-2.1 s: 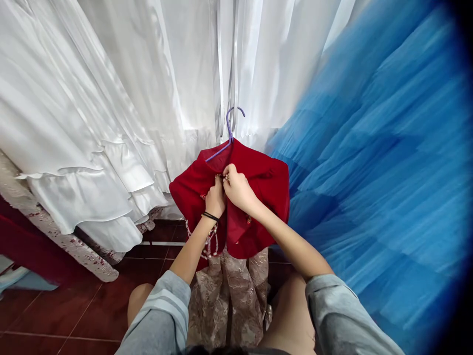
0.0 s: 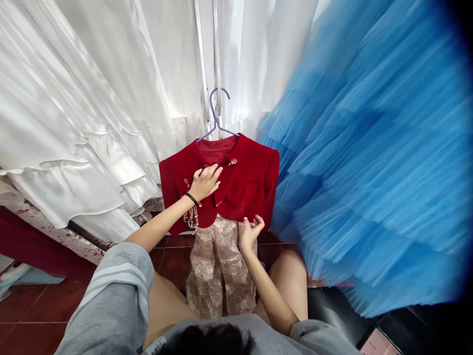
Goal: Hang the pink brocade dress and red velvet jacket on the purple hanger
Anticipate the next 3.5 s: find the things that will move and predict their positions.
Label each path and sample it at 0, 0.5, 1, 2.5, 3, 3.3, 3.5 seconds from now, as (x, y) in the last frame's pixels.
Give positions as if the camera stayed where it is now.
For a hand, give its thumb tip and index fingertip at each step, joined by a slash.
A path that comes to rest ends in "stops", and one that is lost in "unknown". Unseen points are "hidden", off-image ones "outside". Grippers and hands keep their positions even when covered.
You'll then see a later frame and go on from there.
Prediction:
red velvet jacket: (225, 185) (222, 188) (220, 184) hidden hidden (308, 294) (308, 294)
left hand: (218, 181)/(218, 169) (209, 175)/(208, 179) (200, 185)/(191, 175) (184, 203)/(194, 206) (177, 200)/(186, 201) (155, 189)/(159, 185) (165, 165)/(163, 157)
right hand: (242, 216)/(246, 212) (255, 224)/(254, 228) (249, 203)/(263, 195) unknown

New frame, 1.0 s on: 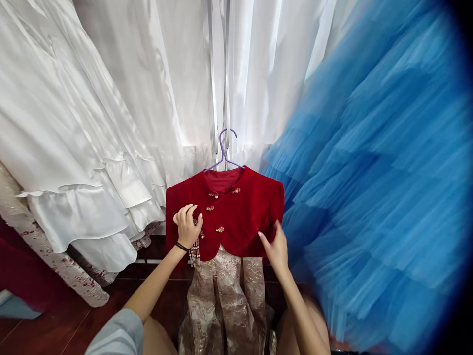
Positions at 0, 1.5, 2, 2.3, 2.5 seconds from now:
red velvet jacket: (225, 212) hidden hidden outside outside
left hand: (204, 212)/(197, 202) (187, 231)/(196, 234) (179, 227)/(189, 228) (160, 214)/(164, 209) (172, 192)/(172, 183)

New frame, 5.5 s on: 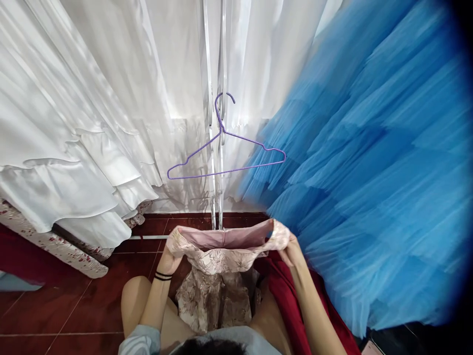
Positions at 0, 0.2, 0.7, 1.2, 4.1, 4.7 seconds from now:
pink brocade dress: (220, 274) (223, 264) (216, 252) (218, 242) (220, 294) (220, 294)
red velvet jacket: hidden hidden hidden hidden (302, 319) (242, 242)
left hand: (183, 238)/(187, 227) (178, 211)/(175, 199) (164, 193)/(165, 193) (175, 167)/(171, 168) (256, 244)/(265, 229) (217, 189)/(239, 187)
right hand: (271, 234)/(271, 227) (268, 206)/(268, 196) (239, 193)/(239, 184) (267, 176)/(267, 171) (312, 282)/(302, 279) (284, 237)/(286, 229)

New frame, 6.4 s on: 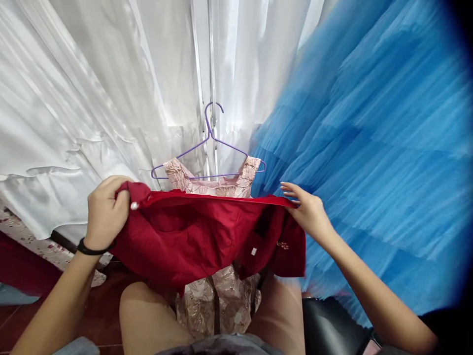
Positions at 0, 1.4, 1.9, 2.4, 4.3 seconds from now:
red velvet jacket: (205, 235) hidden hidden (214, 177) (220, 193)

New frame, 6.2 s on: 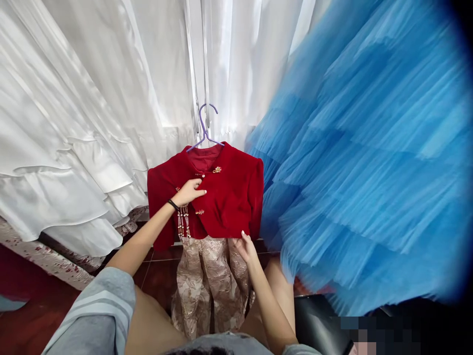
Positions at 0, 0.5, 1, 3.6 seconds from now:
pink brocade dress: (211, 264) (210, 262) (210, 261) (202, 238)
left hand: (206, 190)/(204, 188) (192, 200)/(185, 190) unknown
right hand: (240, 231)/(241, 234) (227, 258)/(231, 258) (234, 264)/(234, 259) (245, 163)/(243, 163)

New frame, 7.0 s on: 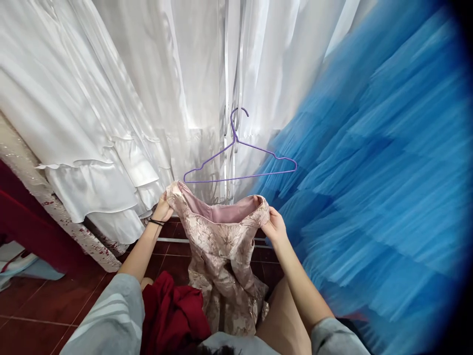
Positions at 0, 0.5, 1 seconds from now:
pink brocade dress: (223, 261) (229, 253) (236, 243)
left hand: (178, 193)/(177, 185) (194, 179)/(193, 174) (187, 164)/(184, 169)
right hand: (264, 203)/(258, 201) (290, 194)/(289, 192) (287, 166)/(286, 164)

